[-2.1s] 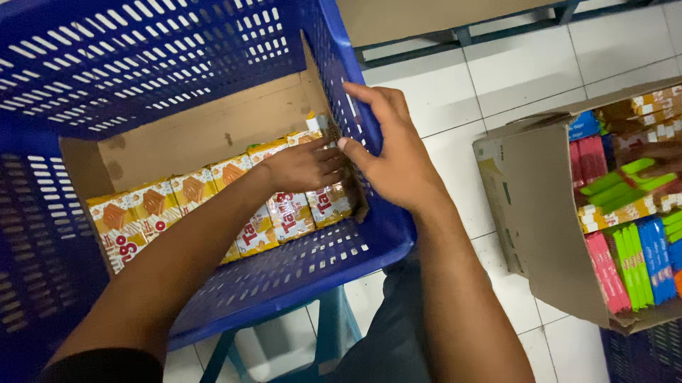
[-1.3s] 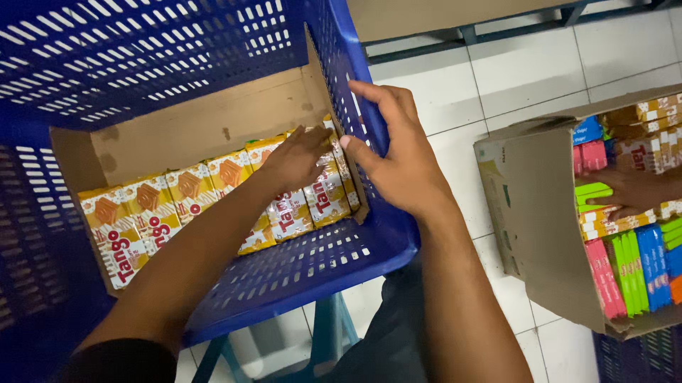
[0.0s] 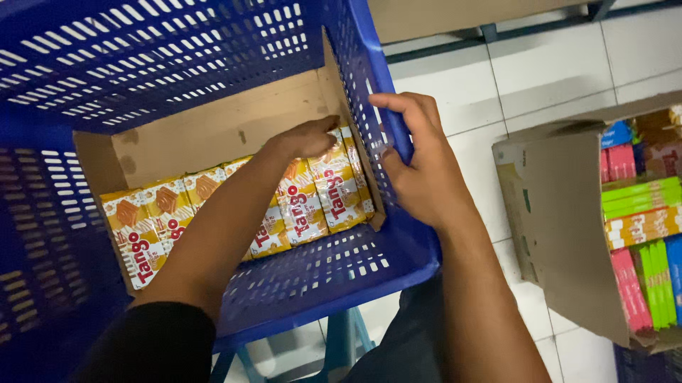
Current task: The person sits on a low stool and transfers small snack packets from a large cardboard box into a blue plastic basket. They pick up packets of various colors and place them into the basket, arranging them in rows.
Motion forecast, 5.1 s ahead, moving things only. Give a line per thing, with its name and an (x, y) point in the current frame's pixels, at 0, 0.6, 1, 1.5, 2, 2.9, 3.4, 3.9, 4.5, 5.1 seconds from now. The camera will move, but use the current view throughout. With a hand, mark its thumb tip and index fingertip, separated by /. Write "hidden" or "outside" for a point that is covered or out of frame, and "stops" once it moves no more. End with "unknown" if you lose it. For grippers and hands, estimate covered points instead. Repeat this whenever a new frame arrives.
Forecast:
blue plastic basket: (218, 160) (217, 162) (190, 174) (188, 168) stops
left hand: (332, 140)/(337, 119) (323, 134)/(313, 139) (243, 163)/(252, 144) outside outside outside outside outside outside outside
right hand: (392, 155)/(372, 100) (391, 157)/(368, 102) (392, 154)/(376, 93) (339, 111)/(326, 121) outside outside outside outside outside outside

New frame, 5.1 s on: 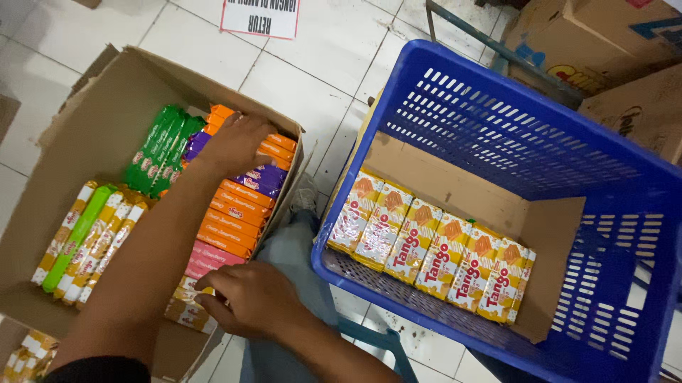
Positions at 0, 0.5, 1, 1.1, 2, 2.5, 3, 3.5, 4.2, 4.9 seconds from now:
yellow and white Tango wafer packet: (189, 288) (189, 288) (189, 288) (189, 288) (189, 288) (189, 288) (190, 283) (165, 305) (411, 247) (374, 218)
left hand: (272, 162)/(275, 132) (272, 161)/(279, 128) (261, 172)/(284, 132) (263, 173)/(275, 135) (168, 306)/(169, 289) (163, 295)/(163, 295) (174, 292)/(174, 286) (154, 334)/(156, 309) (341, 256)/(338, 228) (354, 220)/(338, 181)
right hand: (202, 299)/(200, 288) (200, 299)/(201, 291) (199, 296)/(200, 286) (199, 297)/(201, 289) (209, 299)/(201, 290) (212, 320)/(209, 314) outside/(208, 343) outside (421, 268)/(430, 236) (384, 226)/(388, 221)

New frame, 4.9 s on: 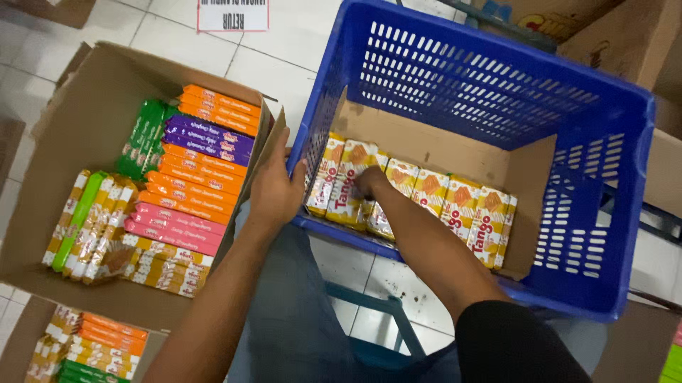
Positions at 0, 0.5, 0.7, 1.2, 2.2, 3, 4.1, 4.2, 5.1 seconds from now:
blue plastic basket: (464, 160) (464, 160) (464, 160) (464, 160) (464, 160) (470, 182) (472, 167) (461, 156) (453, 149)
yellow and white Tango wafer packet: (351, 183) (333, 180) (333, 179) (334, 178) (334, 177) stops
left hand: (301, 162)/(282, 129) (302, 162)/(289, 131) (304, 161)/(292, 128) (306, 161)/(299, 127) (304, 162)/(298, 133) (287, 180)/(270, 162) (130, 337)/(129, 329) (134, 326)/(135, 320) (149, 311)/(144, 291)
right hand: (359, 188)/(365, 185) (339, 198)/(346, 198) (335, 200)/(342, 199) (339, 200)/(350, 197) (339, 220)/(320, 197) (339, 271)/(340, 245) (308, 247)/(307, 241) (311, 243)/(317, 234) (314, 244)/(318, 239)

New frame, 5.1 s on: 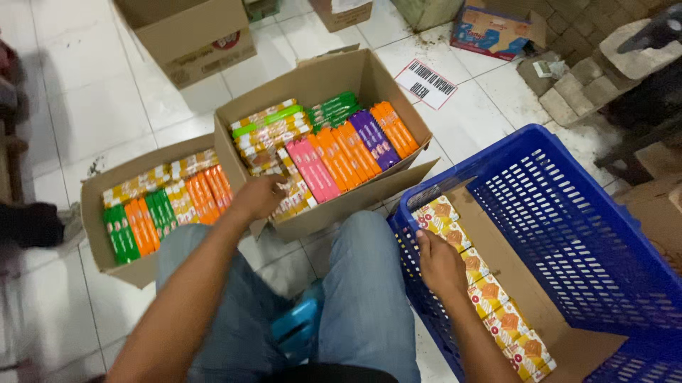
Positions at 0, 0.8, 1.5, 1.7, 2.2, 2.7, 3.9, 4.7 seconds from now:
blue plastic basket: (543, 266) (517, 247) (543, 288) stops
yellow and white Tango wafer packet: (296, 178) (287, 192) (295, 211) (303, 206) (498, 203) (453, 263) (445, 249) (445, 249)
left hand: (283, 194)/(286, 182) (293, 191)/(291, 189) (262, 202)/(272, 201) (273, 213)/(282, 207) (449, 257)/(463, 247) (451, 224)/(454, 210) (420, 227)/(422, 194) (263, 157)/(262, 149)
right hand: (423, 232)/(417, 236) (419, 233)/(418, 226) (325, 248)/(337, 205) (338, 255)/(349, 207) (504, 221)/(519, 214) (455, 262)/(464, 267) (459, 255)/(469, 247) (300, 195)/(303, 195)

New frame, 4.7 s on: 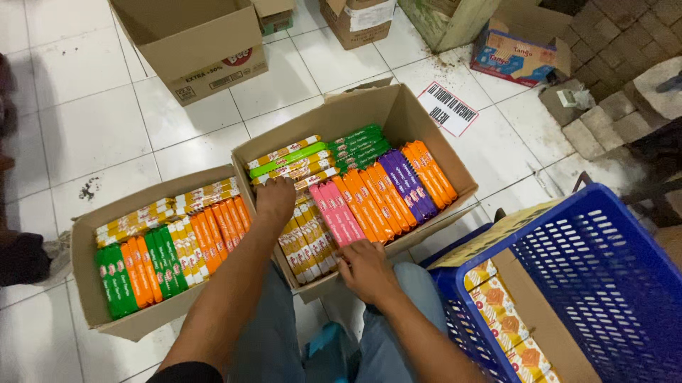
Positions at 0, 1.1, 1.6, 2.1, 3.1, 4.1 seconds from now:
yellow and white Tango wafer packet: (302, 183) (407, 253) (627, 331) (498, 350) (529, 358) hidden
left hand: (285, 197)/(284, 187) (443, 285)/(417, 244) (524, 346)/(530, 324) (518, 337)/(516, 326) (522, 334)/(519, 322) (499, 328)/(513, 324)
right hand: (338, 260)/(339, 257) (436, 304)/(434, 275) (671, 342)/(648, 320) (517, 349)/(531, 352) (503, 365)/(519, 336) (543, 280)/(537, 282)

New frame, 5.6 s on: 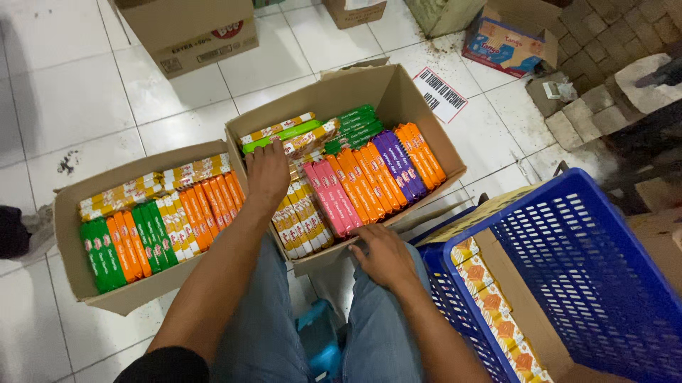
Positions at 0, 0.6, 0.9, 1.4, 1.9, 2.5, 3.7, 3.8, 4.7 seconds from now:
yellow and white Tango wafer packet: (302, 143) (544, 247) (585, 317) (485, 350) (481, 345) (495, 351) (503, 332) stops
left hand: (282, 158)/(277, 153) (510, 276)/(511, 260) (514, 315)/(510, 305) (511, 316)/(503, 310) (512, 315)/(505, 310) (506, 310)/(500, 306) (279, 178)/(273, 158) (271, 170)/(266, 156) (278, 170)/(278, 175)
right hand: (353, 248)/(350, 235) (557, 285)/(562, 266) (602, 342)/(605, 336) (508, 366)/(515, 369) (497, 364)/(508, 362) outside/(531, 372) (340, 236)/(346, 226) stops

